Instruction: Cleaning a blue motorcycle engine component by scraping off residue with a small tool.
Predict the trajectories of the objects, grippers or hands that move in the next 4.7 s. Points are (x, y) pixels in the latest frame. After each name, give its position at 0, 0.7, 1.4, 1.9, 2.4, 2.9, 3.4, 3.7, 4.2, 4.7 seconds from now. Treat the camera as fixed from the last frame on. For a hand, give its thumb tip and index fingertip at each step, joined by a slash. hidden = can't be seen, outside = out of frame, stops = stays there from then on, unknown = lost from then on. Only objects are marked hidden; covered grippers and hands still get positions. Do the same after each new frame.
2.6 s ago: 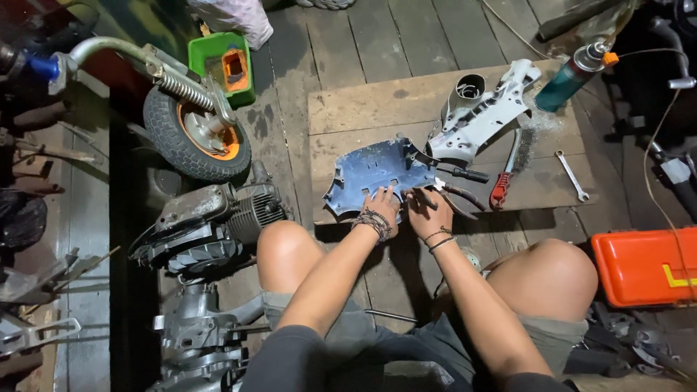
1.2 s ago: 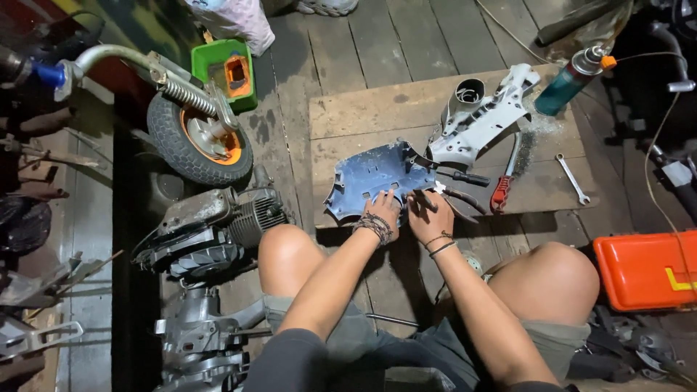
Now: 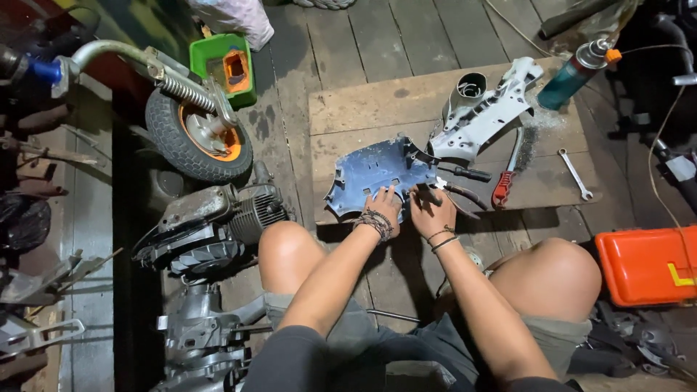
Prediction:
small dark scraper tool: (429, 195) (425, 202) (427, 200) (441, 187) (410, 189) (400, 204) (393, 210) (394, 213) (393, 209) (390, 209)
left hand: (394, 222)/(395, 205) (395, 221)/(397, 203) (394, 219)/(398, 204) (386, 211)/(389, 183) (353, 214)/(354, 202) (359, 209)/(358, 201) stops
right hand: (413, 193)/(418, 199) (413, 197)/(413, 195) (410, 198)/(414, 193) (413, 182)/(414, 179) (387, 195)/(388, 190) (385, 204)/(381, 201) (376, 210)/(377, 207) (380, 211)/(377, 210) (378, 206)/(378, 206) (376, 206)/(375, 207)

